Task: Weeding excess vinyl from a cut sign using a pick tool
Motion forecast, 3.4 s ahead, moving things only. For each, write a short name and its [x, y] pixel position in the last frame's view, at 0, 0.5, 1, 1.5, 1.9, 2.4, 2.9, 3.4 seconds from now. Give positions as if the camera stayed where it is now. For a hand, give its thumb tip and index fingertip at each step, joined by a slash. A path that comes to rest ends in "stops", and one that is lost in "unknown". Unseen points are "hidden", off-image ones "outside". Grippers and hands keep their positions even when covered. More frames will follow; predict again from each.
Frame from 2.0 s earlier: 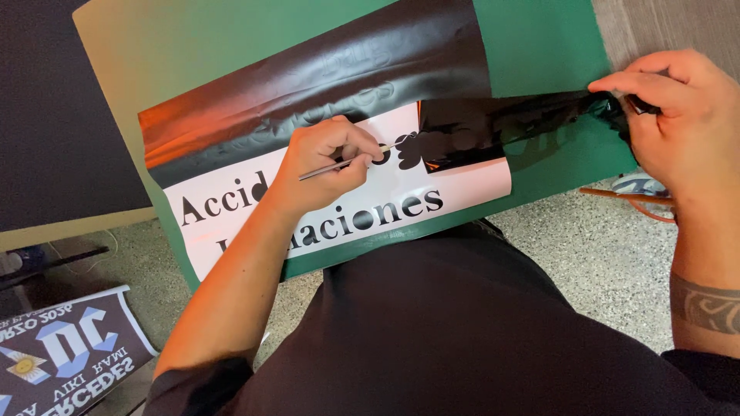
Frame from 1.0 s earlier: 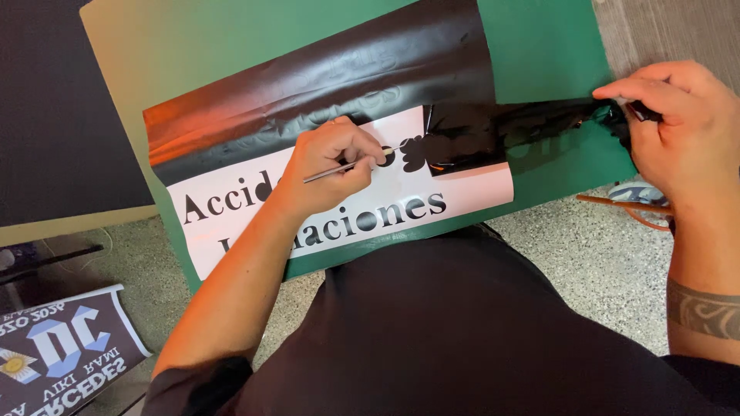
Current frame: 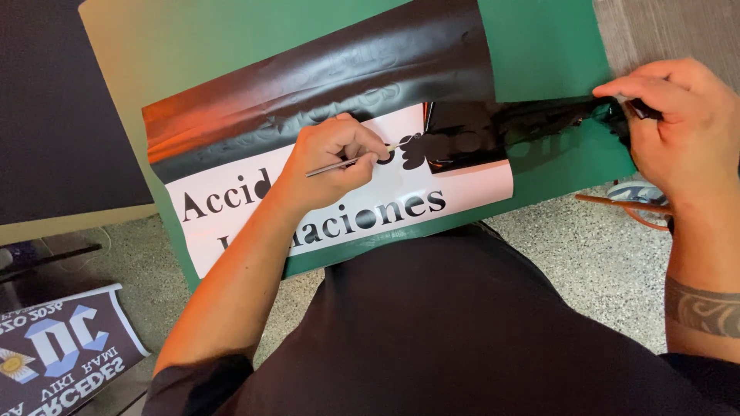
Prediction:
black excess vinyl strip: [530, 128] [531, 127] [531, 127] [530, 128] [528, 128] [531, 126] [542, 119] [568, 120]
left hand: [365, 156]/[377, 159] [366, 158]/[379, 161] [362, 165]/[375, 168] [354, 167]/[368, 168] [355, 168]/[367, 169] [357, 165]/[369, 168] [369, 162]/[381, 165] [371, 156]/[380, 158]
right hand: [647, 109]/[603, 86] [645, 102]/[602, 84] [648, 104]/[603, 85] [641, 101]/[602, 86] [642, 107]/[601, 87] [643, 102]/[605, 83] [666, 98]/[626, 77] [711, 104]/[670, 80]

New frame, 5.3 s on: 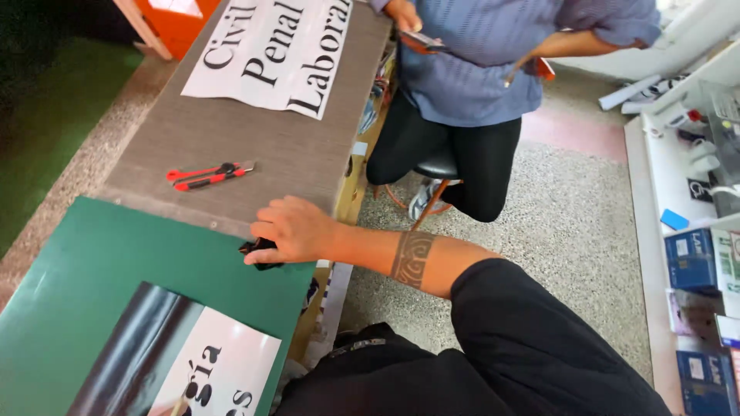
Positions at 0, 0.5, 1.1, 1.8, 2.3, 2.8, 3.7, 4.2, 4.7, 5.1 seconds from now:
black and white lettered vinyl sheet: [168, 372] [168, 372] [168, 372] [168, 372] [182, 388] outside outside outside outside outside
black excess vinyl strip: [262, 252] [265, 218] [267, 183] hidden hidden hidden hidden hidden hidden hidden
right hand: [249, 258]/[270, 235] [261, 197]/[249, 175] [255, 194]/[259, 174] outside outside outside outside outside outside outside

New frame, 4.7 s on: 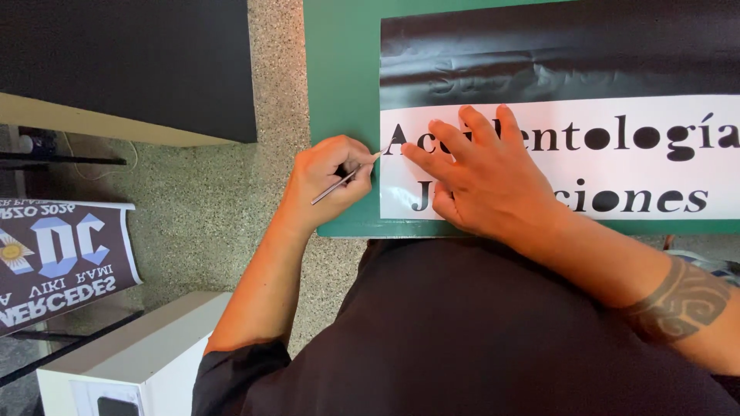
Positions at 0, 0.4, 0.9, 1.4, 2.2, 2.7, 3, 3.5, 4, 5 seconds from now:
metal weeding pick: [353, 172] [347, 169] [331, 160] [675, 110] outside outside [393, 66] [428, 164] [439, 171] [434, 137]
tiny triangular black vinyl piece: [398, 135] [398, 134] hidden hidden outside outside outside outside stops
left hand: [365, 169]/[368, 167] [363, 162]/[364, 166] [358, 146]/[356, 151] [734, 111]/outside outside outside [427, 33]/[425, 33] [444, 163]/[455, 156] [453, 170]/[463, 170] [469, 126]/[471, 124]
right hand: [436, 187]/[408, 145] [434, 186]/[407, 146] [446, 186]/[433, 149] [727, 241]/[722, 216] outside outside outside [491, 201]/[503, 166] [499, 207]/[510, 165] [531, 227]/[532, 206]

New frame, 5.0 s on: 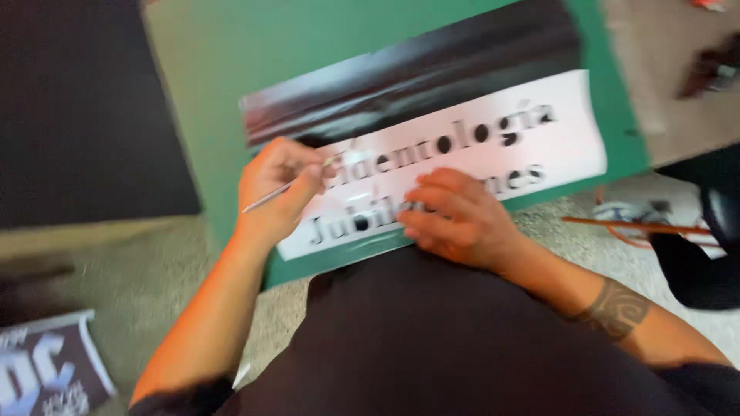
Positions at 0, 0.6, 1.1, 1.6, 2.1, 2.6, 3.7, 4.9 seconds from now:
metal weeding pick: [297, 181] [603, 133] [600, 122] [314, 97] [343, 193] [348, 201] [336, 188] [587, 123]
tiny half-round black vinyl piece: hidden hidden hidden hidden [377, 159] [377, 159] [378, 159] [639, 120]
left hand: [324, 164]/[326, 162] [616, 137]/[619, 136] [614, 122]/[619, 126] [341, 76]/[341, 76] [357, 185]/[361, 179] [360, 190]/[362, 188] [350, 180]/[354, 179] [605, 127]/[609, 125]
right hand: [404, 234]/[401, 215] [651, 187]/[648, 167] [613, 165]/[667, 105] [600, 172]/[626, 118] [400, 217]/[397, 168] [401, 212]/[396, 170] [402, 209]/[397, 168] [670, 171]/[667, 149]

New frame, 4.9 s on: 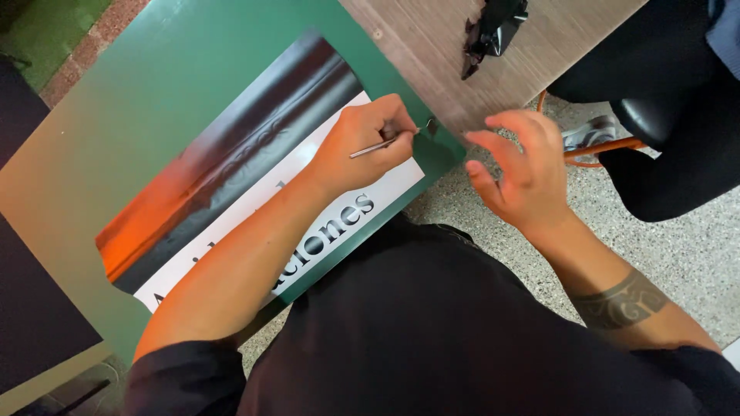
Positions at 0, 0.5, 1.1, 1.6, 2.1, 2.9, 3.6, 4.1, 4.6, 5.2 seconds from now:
metal weeding pick: [387, 142] [232, 161] [243, 261] [254, 260] [232, 252] [385, 156] [301, 156] [264, 234] [283, 236] [223, 220]
small oval black vinyl piece: [277, 208] [277, 208] [277, 208] [277, 208] [275, 209] [427, 117] [424, 120] stops
small oval black vinyl piece: [306, 184] [306, 184] [306, 184] [306, 184] [306, 184] [306, 184] [306, 184] [306, 184] [306, 184] [264, 181]
left hand: [404, 140]/[407, 137] [252, 142]/[260, 141] [254, 250]/[256, 241] [265, 251]/[266, 246] [248, 236]/[247, 242] [403, 147]/[406, 138] [326, 120]/[332, 109] [275, 215]/[278, 208] [293, 229]/[295, 221] [242, 197]/[241, 202]
right hand: [470, 163]/[470, 137] [424, 158]/[424, 117] [291, 234]/[279, 218] [308, 239]/[282, 217] [308, 238]/[284, 216] [467, 192]/[466, 179] [437, 167]/[425, 103] [418, 157]/[404, 108] [334, 213]/[315, 186] [339, 216]/[319, 185]

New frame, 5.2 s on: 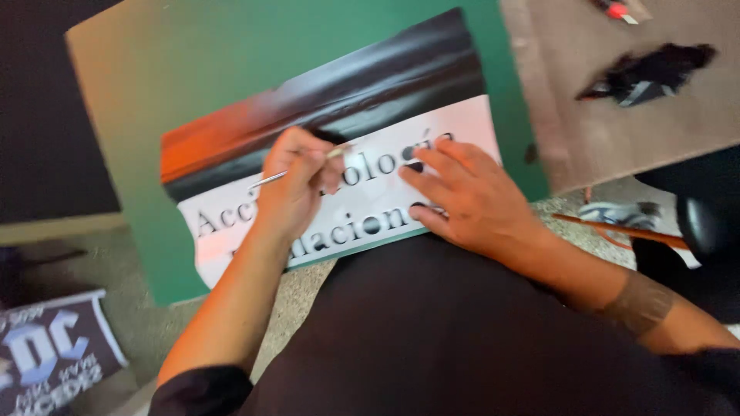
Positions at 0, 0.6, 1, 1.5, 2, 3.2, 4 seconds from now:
metal weeding pick: [301, 169] [482, 170] [471, 146] [360, 192] [370, 199] [494, 167] [354, 201]
small oval black vinyl piece: [350, 147] [530, 152] [530, 152] [531, 152] [532, 152] [532, 152] hidden
tiny round black vinyl piece: [408, 153] [408, 153] [408, 153] [408, 153] [408, 153] [535, 153] hidden
left hand: [326, 154]/[323, 159] [505, 170]/[507, 165] [488, 134]/[499, 131] [379, 177]/[387, 175] [383, 193]/[387, 189] [514, 166]/[511, 166] [377, 184]/[383, 183]
right hand: [410, 209]/[405, 173] [546, 205]/[549, 184] [535, 184]/[540, 146] [493, 195]/[500, 151] [423, 208]/[419, 174] [558, 190]/[556, 165] [509, 178]/[523, 152]

